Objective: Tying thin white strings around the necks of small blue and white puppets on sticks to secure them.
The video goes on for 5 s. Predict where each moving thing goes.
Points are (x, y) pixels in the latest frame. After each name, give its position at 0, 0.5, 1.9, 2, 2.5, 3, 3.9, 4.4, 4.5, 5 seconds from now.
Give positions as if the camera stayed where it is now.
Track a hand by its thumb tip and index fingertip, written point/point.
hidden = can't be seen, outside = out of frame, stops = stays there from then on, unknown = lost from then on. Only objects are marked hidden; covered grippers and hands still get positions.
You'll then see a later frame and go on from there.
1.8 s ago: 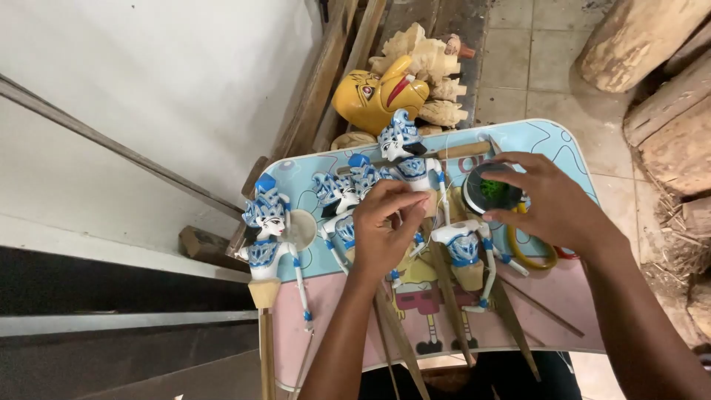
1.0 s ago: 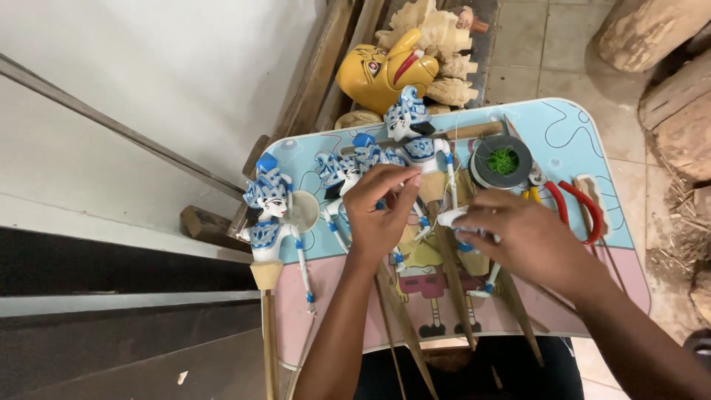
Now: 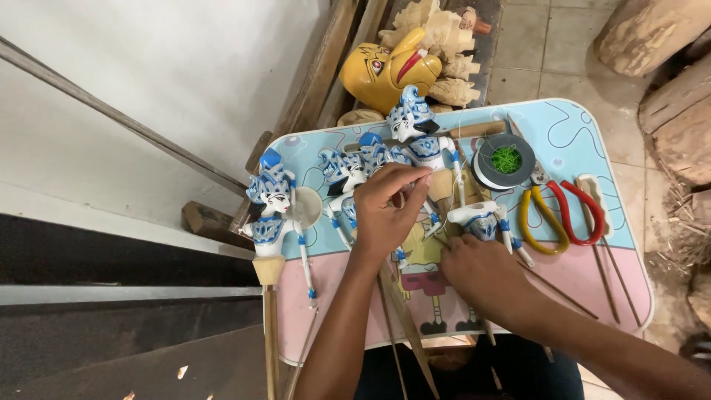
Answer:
thin white string: (435, 218) (453, 204) (447, 199) (453, 192) (454, 188) (452, 190) (456, 195) hidden hidden hidden
left hand: (428, 177)/(430, 169) (434, 187)/(440, 176) (432, 184)/(441, 171) (436, 185)/(447, 174) (444, 191)/(446, 181) (447, 189)/(450, 173) (436, 186)/(439, 183) (427, 183)/(429, 180) (429, 184)/(431, 181) (431, 190)/(431, 186)
right hand: (458, 263)/(457, 265) (485, 197)/(479, 196) (484, 152)/(501, 116) (465, 169)/(460, 152) (459, 183)/(456, 180) (451, 189)/(451, 177) (319, 199)/(303, 195) (318, 192)/(308, 193) (319, 189)/(310, 192) (316, 181)/(304, 188)

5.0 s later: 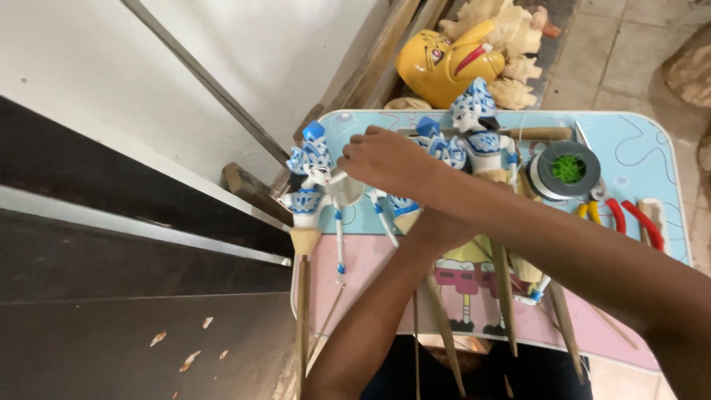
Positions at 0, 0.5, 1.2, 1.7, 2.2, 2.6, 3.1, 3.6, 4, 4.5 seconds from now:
thin white string: hidden (520, 212) (524, 199) (518, 200) (504, 212) (503, 212) (497, 217) (495, 215) (500, 212) (501, 212)
white puppet arm segment with blue band: (581, 263) (581, 263) (575, 262) (591, 223) (524, 169) (525, 170) (527, 170) (521, 162) (516, 177) (502, 199)
white puppet arm segment with blue band: (338, 178) (580, 207) (596, 205) (605, 204) (539, 161) (537, 163) (540, 163) (569, 152) (529, 175) (539, 180)
left hand: (486, 189)/(485, 186) (518, 203)/(523, 196) (517, 201)/(522, 196) (513, 203)/(516, 195) (511, 188)/(512, 165) (512, 177)/(513, 170) (509, 191)/(511, 176) (497, 168)/(503, 158) (496, 169)/(504, 159) (506, 175)/(520, 172)
right hand: (365, 164)/(352, 169) (581, 223)/(575, 185) (559, 251)/(568, 246) (593, 225)/(602, 212) (526, 178)/(522, 167) (523, 185)/(522, 170) (526, 183)/(528, 168) (549, 163)/(559, 137) (524, 184)/(517, 164) (529, 188)/(525, 171)

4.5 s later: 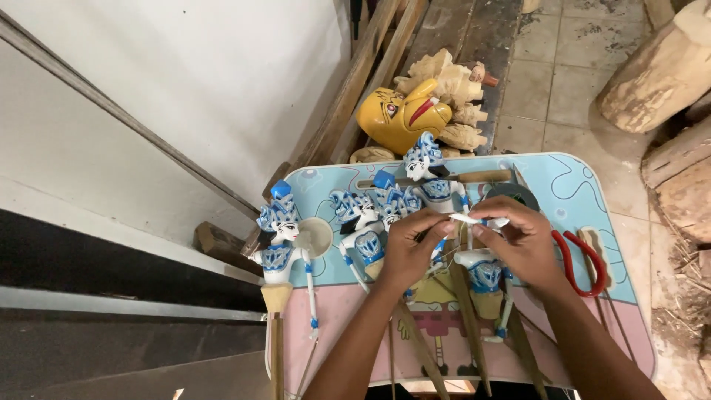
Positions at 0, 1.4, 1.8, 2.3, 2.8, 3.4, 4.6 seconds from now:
white puppet arm segment with blue band: (441, 243) (447, 267) (457, 214) (439, 225) (434, 221) (438, 223) (431, 222)
white puppet arm segment with blue band: (478, 221) (494, 229) (525, 206) (506, 230) (496, 240) (499, 244) hidden
left hand: (449, 218)/(461, 215) (472, 256)/(464, 209) (416, 207)/(454, 215) (463, 236)/(461, 219) (452, 231)/(454, 220) (458, 239)/(462, 224) (442, 216)/(438, 210)
right hand: (473, 227)/(467, 213) (473, 250)/(472, 234) (497, 214)/(513, 202) (470, 236)/(486, 222) (462, 240)/(478, 232) (463, 237)/(477, 234) (451, 245)/(439, 242)

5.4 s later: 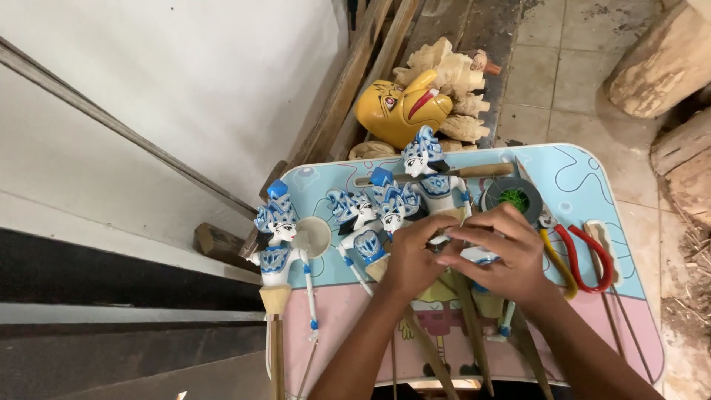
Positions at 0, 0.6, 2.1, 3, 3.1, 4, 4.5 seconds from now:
thin white string: hidden hidden (460, 239) (466, 240) (466, 239) (473, 218) (472, 220)
white puppet arm segment with blue band: (440, 238) (450, 233) (443, 229) (450, 230) (451, 229) (454, 221) (465, 224)
left hand: (463, 234)/(463, 220) (470, 237)/(465, 218) (458, 230)/(464, 226) (460, 229)/(465, 226) (461, 228)/(464, 225) (450, 222)/(459, 213) (467, 231)/(470, 217)
right hand: (441, 249)/(446, 229) (449, 246)/(456, 248) (463, 238)/(464, 230) (469, 235)/(466, 239) (465, 231)/(464, 234) (480, 215)/(476, 214) (479, 212)/(477, 213)

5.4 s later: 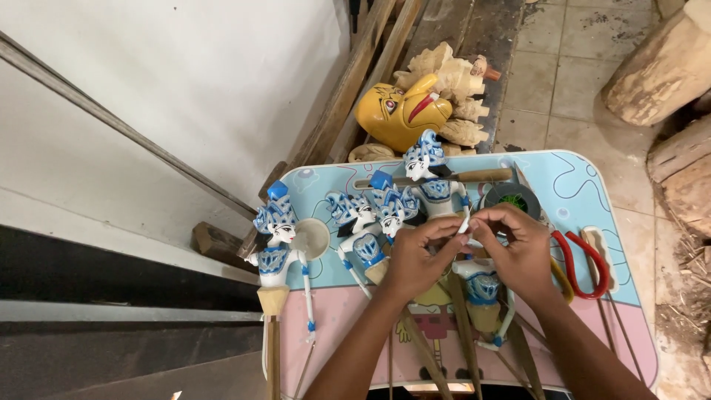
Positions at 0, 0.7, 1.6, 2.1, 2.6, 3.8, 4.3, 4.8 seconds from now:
white puppet arm segment with blue band: (463, 226) (465, 225) (462, 223) (459, 223) (444, 240) (449, 222) (460, 227) (462, 227)
white puppet arm segment with blue band: (472, 243) (470, 245) (466, 250) (465, 251) (461, 254) (458, 256) (461, 252) (463, 252)
left hand: (463, 235)/(465, 218) (466, 239)/(469, 222) (462, 230)/(464, 213) (459, 233)/(463, 216) (464, 235)/(468, 230) (446, 226)/(462, 233) (457, 228)/(470, 244) (460, 230)/(472, 241)
right hand: (472, 219)/(471, 218) (475, 217)/(470, 223) (473, 218)/(468, 215) (473, 221)/(470, 215) (477, 237)/(463, 236) (473, 225)/(472, 223) stops

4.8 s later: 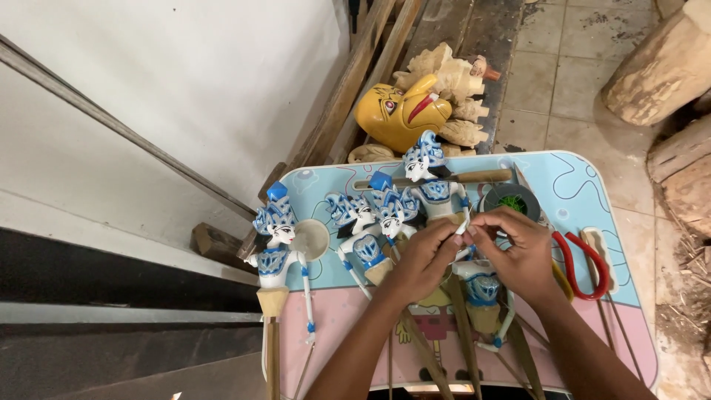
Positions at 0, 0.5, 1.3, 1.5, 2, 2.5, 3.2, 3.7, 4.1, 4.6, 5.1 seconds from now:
white puppet arm segment with blue band: (461, 228) (463, 229) (463, 228) (464, 229) (463, 228) (437, 231) (445, 243) (453, 224) (460, 225) stops
left hand: (459, 231)/(471, 242) (462, 233)/(474, 243) (460, 235)/(470, 243) (462, 234)/(471, 244) (460, 235)/(469, 247) (456, 229)/(461, 227) (458, 237)/(463, 234) (447, 228)/(461, 234) (453, 229)/(467, 237) (458, 228)/(467, 242) (459, 229)/(466, 243)
right hand: (468, 225)/(466, 224) (470, 224)/(467, 225) (471, 223)/(471, 225) (473, 225)/(472, 226) (475, 222)/(472, 225) (472, 225)/(469, 233) (470, 236)/(463, 240) (476, 225)/(473, 226) stops

